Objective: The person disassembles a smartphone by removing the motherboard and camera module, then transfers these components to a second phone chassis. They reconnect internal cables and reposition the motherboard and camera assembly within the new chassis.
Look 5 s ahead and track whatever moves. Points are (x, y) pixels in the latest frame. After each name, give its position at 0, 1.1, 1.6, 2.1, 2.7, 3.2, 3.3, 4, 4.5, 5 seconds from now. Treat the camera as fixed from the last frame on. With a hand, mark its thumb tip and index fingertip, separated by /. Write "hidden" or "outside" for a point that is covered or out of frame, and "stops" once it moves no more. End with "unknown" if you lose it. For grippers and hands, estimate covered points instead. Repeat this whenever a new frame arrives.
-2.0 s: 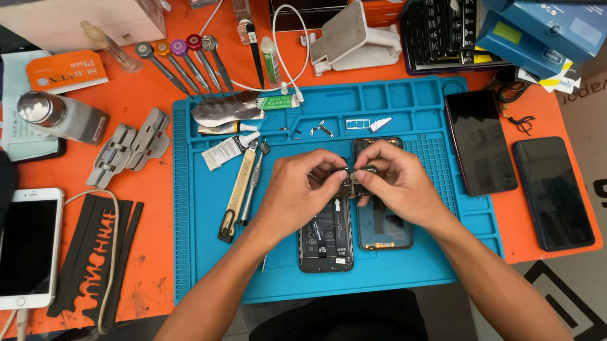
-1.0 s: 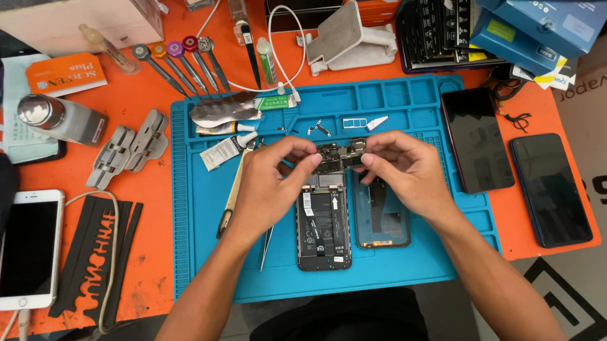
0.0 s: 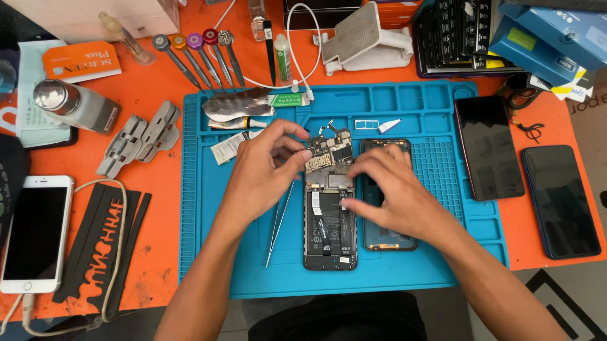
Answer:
phone motherboard: (328, 152) (350, 166) (372, 158) (371, 158) (367, 164) (328, 154) (327, 155) (327, 170) stops
left hand: (306, 156)/(310, 138) (345, 174)/(344, 152) (345, 183)/(353, 138) (342, 175)/(353, 139) (341, 176)/(354, 146) (306, 159)/(315, 135) (304, 161)/(315, 137) (306, 171)/(317, 156) (307, 172)/(319, 157) (304, 167)/(314, 154)
right hand: (347, 203)/(346, 178) (343, 196)/(363, 137) (373, 191)/(377, 121) (396, 177)/(367, 120) (385, 173)/(357, 124) (344, 191)/(340, 181) (344, 193)/(341, 187) (342, 194)/(339, 189) (343, 208)/(336, 210) (359, 180)/(354, 166)

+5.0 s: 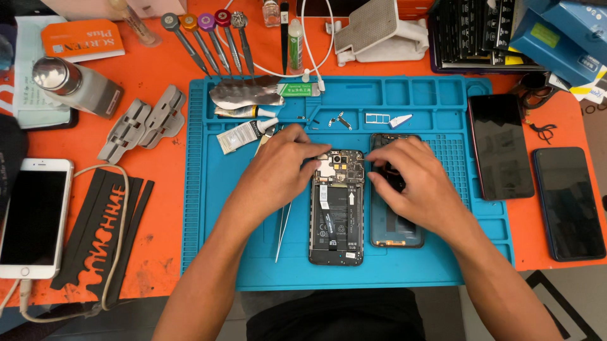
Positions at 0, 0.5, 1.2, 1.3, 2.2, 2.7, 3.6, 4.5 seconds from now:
left hand: (314, 159)/(325, 146) (315, 161)/(324, 145) (316, 162)/(321, 147) (316, 163)/(321, 146) (341, 210)/(359, 197) (341, 217)/(363, 207) (347, 219)/(356, 190) (340, 211)/(358, 186)

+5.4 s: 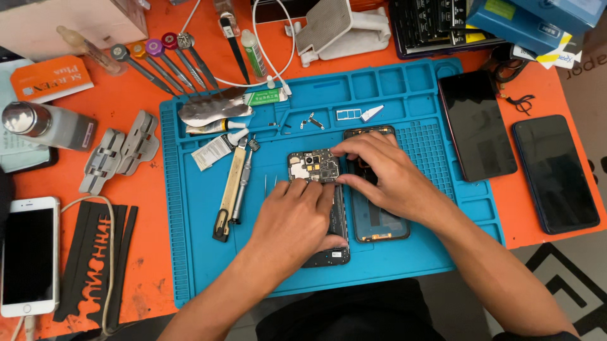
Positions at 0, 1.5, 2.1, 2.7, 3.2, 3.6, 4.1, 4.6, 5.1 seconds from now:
left hand: (338, 240)/(332, 189) (298, 209)/(296, 179) (286, 204)/(295, 171) (297, 204)/(296, 181) (310, 218)/(300, 190) (315, 251)/(303, 229) (310, 247)/(303, 228) stops
right hand: (342, 178)/(332, 152) (339, 180)/(331, 163) (345, 181)/(342, 176) (348, 189)/(329, 177) (373, 163)/(352, 155) (404, 191)/(405, 179) (384, 181)/(387, 175) (383, 176)/(387, 173) (379, 170)/(388, 176)

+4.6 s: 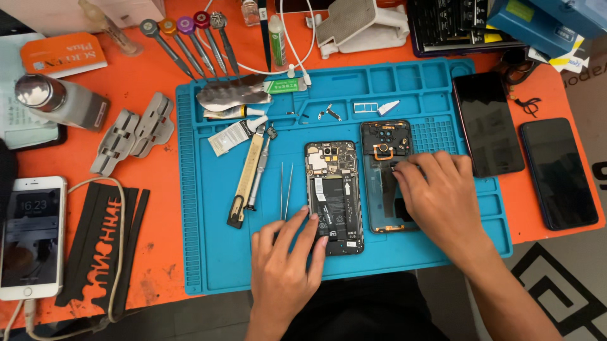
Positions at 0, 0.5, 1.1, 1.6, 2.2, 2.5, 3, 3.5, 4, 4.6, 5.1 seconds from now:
small camera module: (394, 170) hidden hidden hidden (347, 148) stops
left hand: (324, 237)/(317, 219) (323, 237)/(316, 220) (337, 197)/(340, 183) (339, 148)/(346, 136) (337, 151)/(345, 145) (337, 148)/(339, 150) (335, 154)/(342, 147) (335, 151)/(340, 148) (334, 153)/(338, 150) (335, 153)/(337, 155) (337, 154)/(337, 154)
right hand: (397, 169)/(401, 166) (394, 163)/(403, 169) (359, 169)/(364, 169) (349, 153)/(353, 154) (345, 153)/(348, 153) (340, 154)/(348, 152) (346, 154)/(347, 152) (345, 157)/(347, 155) (347, 159)/(347, 156) (343, 160)/(345, 159) (342, 162)/(344, 158)

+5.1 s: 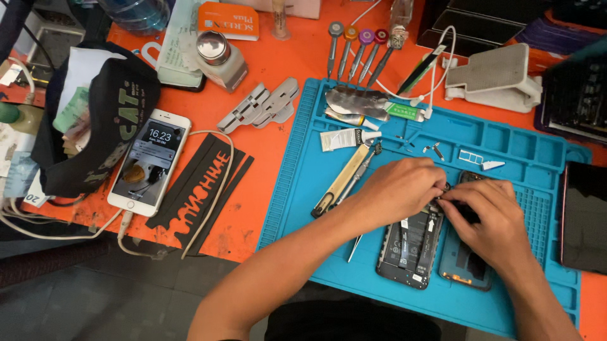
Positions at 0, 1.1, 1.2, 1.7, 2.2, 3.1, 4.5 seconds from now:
left hand: (438, 192)/(436, 191) (436, 192)/(436, 194) (436, 192)/(436, 194) (433, 192)/(439, 192) (434, 192)/(439, 192) (441, 198)/(452, 195) (430, 189)/(436, 190)
right hand: (441, 200)/(445, 197) (440, 200)/(444, 198) (439, 201)/(443, 197) (439, 202)/(444, 197) (438, 201)/(443, 198) (456, 205)/(460, 203) (449, 210)/(449, 203)

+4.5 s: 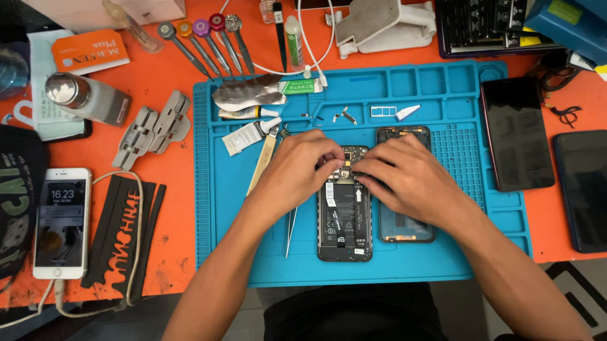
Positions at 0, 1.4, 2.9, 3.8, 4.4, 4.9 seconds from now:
left hand: (337, 161)/(342, 161) (334, 163)/(336, 160) (326, 157)/(325, 156) (327, 157)/(325, 158) (337, 165)/(337, 163) (344, 167)/(351, 159)
right hand: (361, 177)/(357, 171) (360, 184)/(351, 178) (420, 186)/(421, 174) (373, 176)/(374, 173) (354, 173)/(350, 173) (353, 166)/(357, 157)

